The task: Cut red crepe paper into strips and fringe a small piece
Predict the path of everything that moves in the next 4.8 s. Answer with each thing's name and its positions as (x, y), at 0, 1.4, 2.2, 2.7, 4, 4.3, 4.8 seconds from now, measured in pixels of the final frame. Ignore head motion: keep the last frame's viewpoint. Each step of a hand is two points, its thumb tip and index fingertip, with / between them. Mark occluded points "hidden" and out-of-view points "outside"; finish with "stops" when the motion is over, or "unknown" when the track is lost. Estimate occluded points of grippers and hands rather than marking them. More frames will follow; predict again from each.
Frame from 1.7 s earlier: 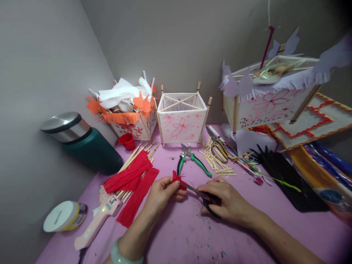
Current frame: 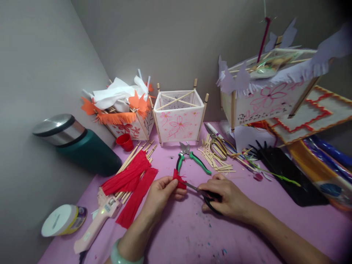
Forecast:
left hand: (182, 179)/(182, 185) (183, 180)/(184, 186) (181, 177)/(182, 183) (181, 178)/(182, 184) (185, 180)/(184, 186) (183, 180)/(183, 185) (177, 175)/(177, 180)

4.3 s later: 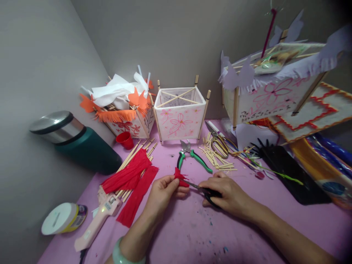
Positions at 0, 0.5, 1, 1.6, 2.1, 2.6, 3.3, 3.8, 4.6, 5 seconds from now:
left hand: (184, 178)/(184, 183) (178, 173)/(178, 178) (180, 175)/(179, 180) (181, 176)/(181, 180) (181, 176)/(181, 179) (184, 178)/(183, 183) (184, 178)/(184, 183) (178, 174)/(177, 178) (182, 176)/(181, 180) (181, 177)/(180, 179)
right hand: (201, 202)/(198, 191) (202, 207)/(201, 195) (202, 208)/(200, 194) (201, 204)/(200, 193) (202, 203)/(201, 192) (202, 206)/(200, 193) (201, 203)/(199, 192) (202, 209)/(201, 195) (202, 205)/(201, 194) (202, 203)/(200, 192)

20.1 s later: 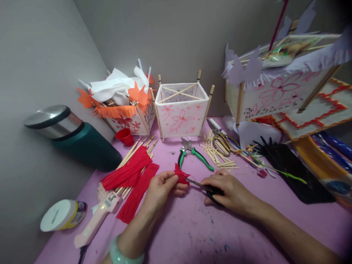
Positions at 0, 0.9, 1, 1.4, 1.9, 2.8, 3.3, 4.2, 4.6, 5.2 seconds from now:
right hand: (204, 200)/(202, 190) (204, 200)/(201, 191) (203, 199)/(201, 191) (204, 203)/(202, 192) (204, 209)/(202, 192) (203, 203)/(202, 191) (204, 204)/(202, 191) (203, 202)/(202, 191) (202, 206)/(202, 192) (203, 201)/(202, 192)

